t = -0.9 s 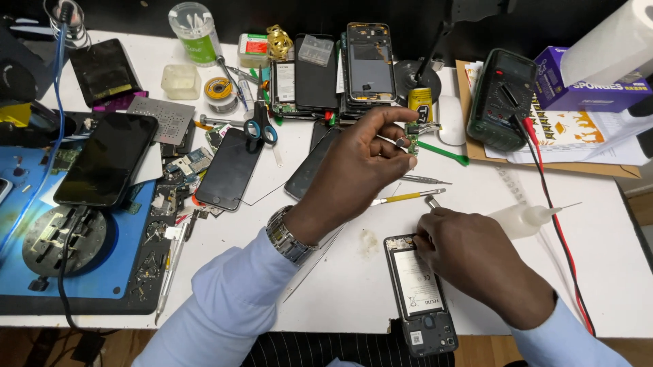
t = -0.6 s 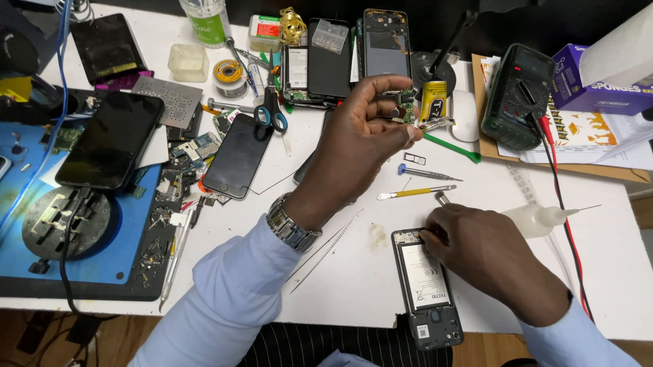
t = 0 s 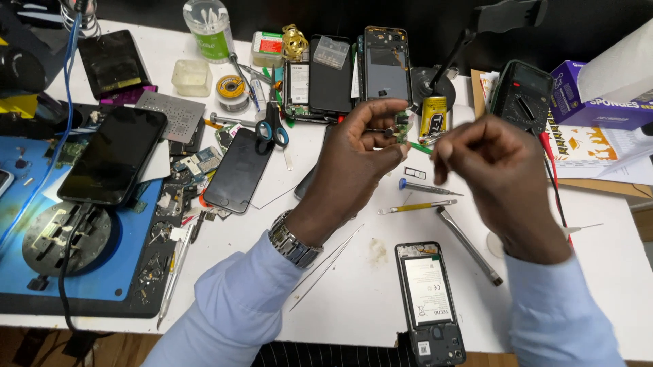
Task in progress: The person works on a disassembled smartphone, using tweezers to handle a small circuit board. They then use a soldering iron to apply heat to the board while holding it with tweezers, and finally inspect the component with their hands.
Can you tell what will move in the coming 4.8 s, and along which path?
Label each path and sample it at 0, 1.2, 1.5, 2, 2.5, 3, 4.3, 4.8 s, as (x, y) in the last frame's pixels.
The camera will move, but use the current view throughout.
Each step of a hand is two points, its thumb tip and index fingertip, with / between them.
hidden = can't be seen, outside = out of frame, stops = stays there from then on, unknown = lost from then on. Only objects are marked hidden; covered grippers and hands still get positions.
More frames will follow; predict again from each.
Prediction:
small green circuit board: (401, 126) (415, 129) (413, 127) (409, 127) (411, 129) (411, 126) (416, 132) (415, 130)
left hand: (408, 151)/(406, 107) (424, 147)/(414, 105) stops
right hand: (439, 151)/(447, 157) (428, 158)/(425, 147) (430, 156)/(426, 146) (428, 155)/(426, 145) (428, 154)/(425, 146) (427, 156)/(427, 143) (432, 154)/(425, 153) (428, 155)/(424, 150)

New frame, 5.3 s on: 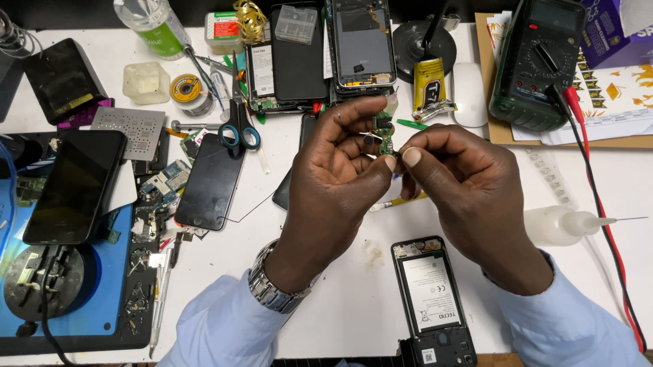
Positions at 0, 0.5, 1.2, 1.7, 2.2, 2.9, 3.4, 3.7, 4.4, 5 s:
left hand: (392, 163)/(381, 102) (389, 155)/(372, 98) (393, 155)/(372, 98) (405, 166)/(388, 103) (404, 165)/(388, 104) (397, 160)/(385, 108) (400, 163)/(390, 102) (402, 165)/(392, 103) (395, 157)/(394, 109) (402, 164)/(389, 100)
right hand: (406, 153)/(402, 160) (400, 158)/(403, 147) (415, 154)/(405, 157) (422, 147)/(413, 151) (421, 147)/(411, 152) (409, 153)/(408, 149) (412, 152)/(410, 149) (418, 150)/(408, 151) (408, 155)/(405, 152) (428, 141)/(407, 145)

